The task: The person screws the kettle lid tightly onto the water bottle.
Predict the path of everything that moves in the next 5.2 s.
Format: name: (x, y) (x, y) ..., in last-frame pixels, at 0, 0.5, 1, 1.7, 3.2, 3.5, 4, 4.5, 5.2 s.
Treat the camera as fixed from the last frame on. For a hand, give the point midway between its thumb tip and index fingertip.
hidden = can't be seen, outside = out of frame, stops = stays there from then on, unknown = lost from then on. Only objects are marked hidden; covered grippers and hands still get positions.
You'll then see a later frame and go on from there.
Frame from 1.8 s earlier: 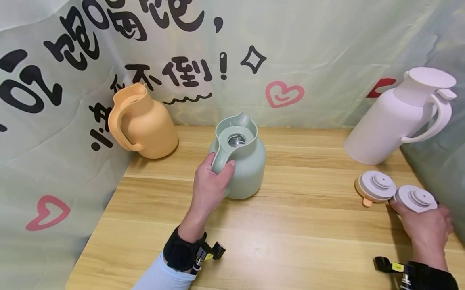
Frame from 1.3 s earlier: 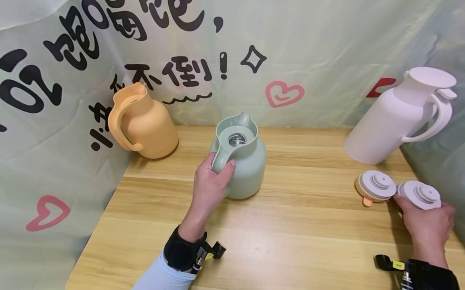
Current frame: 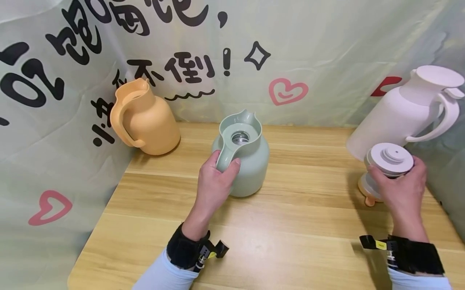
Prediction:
green thermos jug: (242, 156) (241, 157) (249, 157) stops
green lid with white stopper: (389, 161) (357, 153) (335, 133) (303, 102) (253, 129) (253, 128) (252, 128) (250, 127) (255, 128)
left hand: (241, 160) (241, 160) (250, 162) (256, 163) (265, 163) stops
right hand: (396, 162) (366, 154) (343, 133) (311, 96) (247, 123) (247, 123) (247, 123) (248, 123) (260, 123)

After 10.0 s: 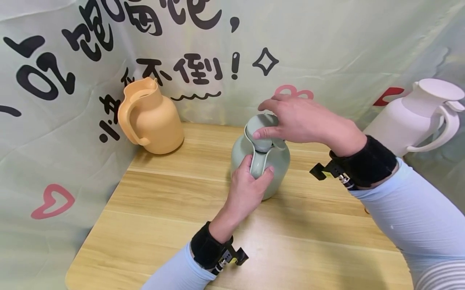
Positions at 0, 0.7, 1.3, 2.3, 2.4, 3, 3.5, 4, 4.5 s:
right hand: (262, 124) (263, 124) (267, 122) (270, 129) (272, 129) (268, 128) (268, 130) (271, 132) (273, 133)

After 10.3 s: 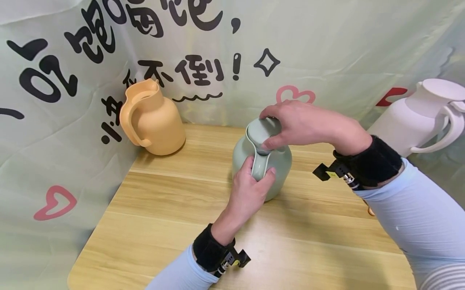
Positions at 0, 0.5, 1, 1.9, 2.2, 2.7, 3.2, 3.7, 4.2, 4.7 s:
left hand: (274, 167) (274, 167) (274, 167) (274, 167) (274, 168) (275, 168) (275, 168) (275, 167) (277, 172) (263, 194)
right hand: (268, 133) (268, 132) (266, 132) (272, 134) (271, 133) (271, 133) (271, 134) (279, 139) (291, 154) (265, 180)

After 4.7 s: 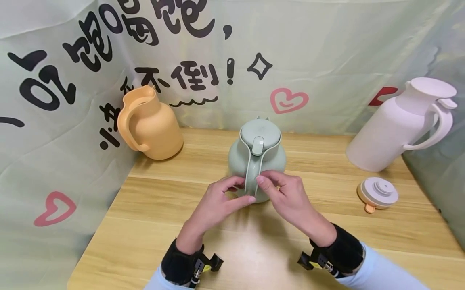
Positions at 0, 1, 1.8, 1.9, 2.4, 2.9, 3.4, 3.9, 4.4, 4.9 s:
green thermos jug: (257, 162) (261, 153) (265, 151) (267, 150) (283, 143) (311, 135) (330, 131) (337, 129) stops
green lid with white stopper: (260, 135) (266, 122) (271, 121) (273, 120) (293, 113) (325, 106) (350, 101) (358, 99) stops
left hand: (257, 194) (247, 202) (253, 212) stops
right hand: (259, 180) (271, 171) (280, 165) (283, 163) (301, 155) (328, 143) (352, 136) (361, 134) (364, 135) (370, 129)

